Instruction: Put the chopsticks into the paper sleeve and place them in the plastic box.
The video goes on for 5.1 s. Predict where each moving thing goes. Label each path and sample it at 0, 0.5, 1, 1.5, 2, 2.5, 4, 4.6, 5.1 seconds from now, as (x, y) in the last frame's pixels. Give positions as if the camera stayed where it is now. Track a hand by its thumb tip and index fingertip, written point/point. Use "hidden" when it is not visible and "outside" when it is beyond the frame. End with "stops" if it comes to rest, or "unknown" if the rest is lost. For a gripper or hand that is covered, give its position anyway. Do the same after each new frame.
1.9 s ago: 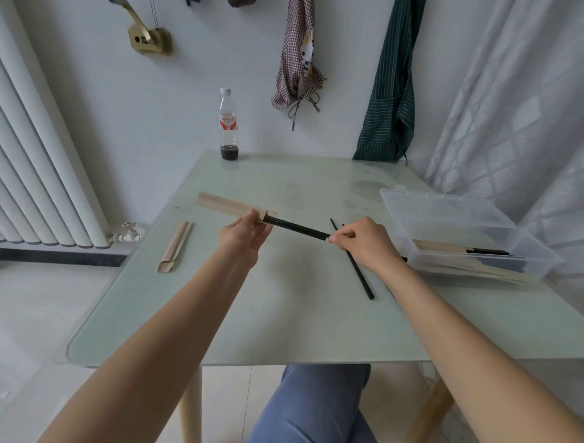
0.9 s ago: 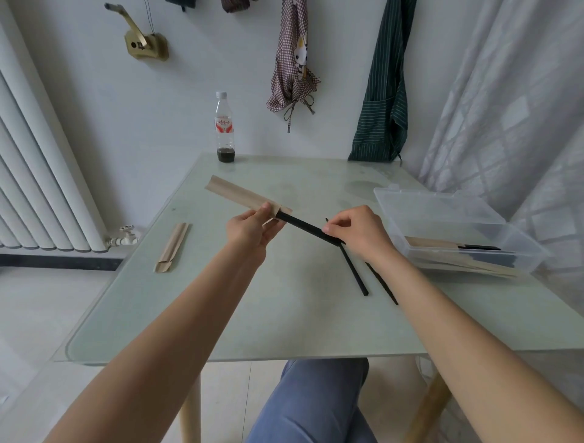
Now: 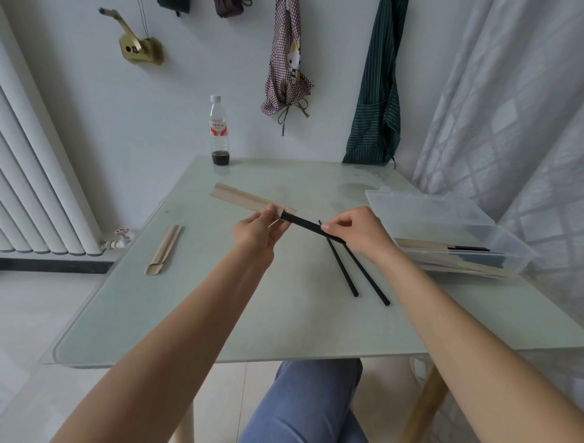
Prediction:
brown paper sleeve: (252, 201) (318, 197) (426, 214) (437, 240) (420, 242) stops
brown paper sleeve: (164, 248) (164, 248) (164, 248) (164, 248) (164, 248) (164, 248) (194, 223) (199, 196) (201, 179)
black chopstick: (292, 220) (351, 216) (440, 231) (443, 254) (461, 248) stops
black chopstick: (295, 218) (352, 214) (441, 229) (443, 253) (461, 247) stops
black chopstick: (338, 258) (338, 258) (338, 258) (338, 258) (338, 258) (338, 258) (259, 230) (282, 228) (285, 224)
left hand: (275, 208)/(279, 210) (340, 206)/(344, 211) (423, 210)/(422, 200) (445, 239)/(429, 245) (394, 224)/(400, 224) (309, 262)/(338, 248) (203, 233)/(203, 234) (206, 197)/(218, 190) (230, 192)/(234, 196)
right hand: (323, 222)/(323, 231) (367, 225)/(367, 220) (470, 235)/(459, 235) (455, 241)/(446, 242) (426, 226)/(415, 230) (349, 269)/(350, 264) (251, 220)/(240, 224) (273, 220)/(267, 230) (274, 215)/(268, 225)

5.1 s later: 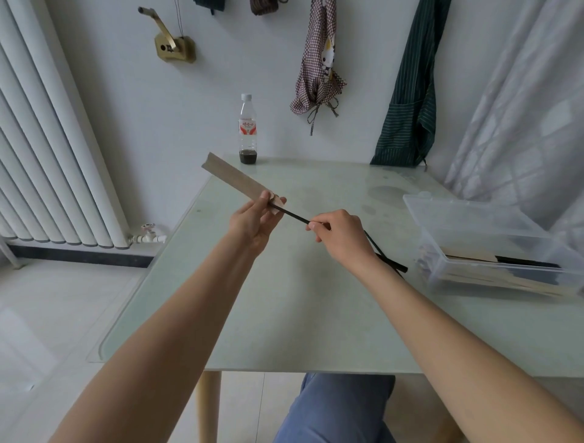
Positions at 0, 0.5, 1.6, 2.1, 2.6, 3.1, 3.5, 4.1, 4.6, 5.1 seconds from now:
brown paper sleeve: (241, 180) (248, 186) (256, 183) (258, 194) (266, 200) (284, 205) (279, 214) (267, 210) (273, 204) (278, 198)
black chopstick: (324, 228) (332, 231) (315, 227) (312, 228) (320, 227) (322, 229) (308, 237) (305, 234) (309, 231) (316, 223)
black chopstick: (391, 263) (391, 263) (391, 263) (391, 263) (391, 263) (391, 263) (389, 258) (343, 240) (339, 239) (332, 227)
left hand: (269, 194)/(273, 198) (267, 194)/(276, 200) (283, 202)/(283, 204) (286, 207)/(288, 211) (297, 211)/(295, 216) (312, 217)/(312, 222) (301, 224)/(304, 228) (297, 223)/(300, 226) (301, 218)/(305, 222) (308, 212)/(312, 215)
right hand: (315, 219)/(307, 229) (320, 219)/(317, 230) (315, 226)/(308, 231) (314, 229)/(312, 229) (329, 231)/(329, 234) (328, 227)/(330, 236) (388, 260)/(381, 250) (357, 241)/(334, 243) (356, 240)/(330, 239) (346, 229)/(343, 230)

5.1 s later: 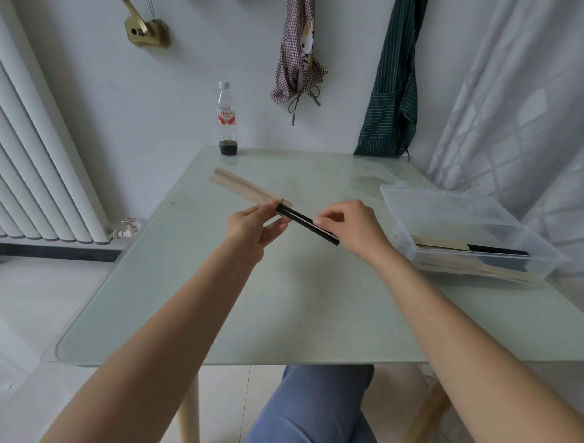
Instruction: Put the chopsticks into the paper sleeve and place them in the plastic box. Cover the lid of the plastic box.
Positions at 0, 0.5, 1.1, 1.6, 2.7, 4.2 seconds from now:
brown paper sleeve: (249, 189) (263, 188) (277, 183) (356, 184) (428, 243) hidden
black chopstick: (288, 215) (300, 214) (321, 206) (410, 211) (476, 247) hidden
black chopstick: (303, 217) (307, 213) (326, 205) (415, 208) (477, 245) hidden
clear plastic box lid: (447, 204) (447, 204) (447, 204) (447, 204) (439, 204) (465, 232)
left hand: (279, 203)/(282, 206) (293, 203)/(296, 206) (314, 197)/(315, 201) (410, 203)/(413, 209) (395, 203)/(389, 204) (462, 244)/(462, 232)
right hand: (317, 220)/(314, 221) (317, 216)/(315, 223) (361, 214)/(364, 230) (420, 218)/(421, 217) (468, 222)/(465, 207) (511, 264)/(483, 226)

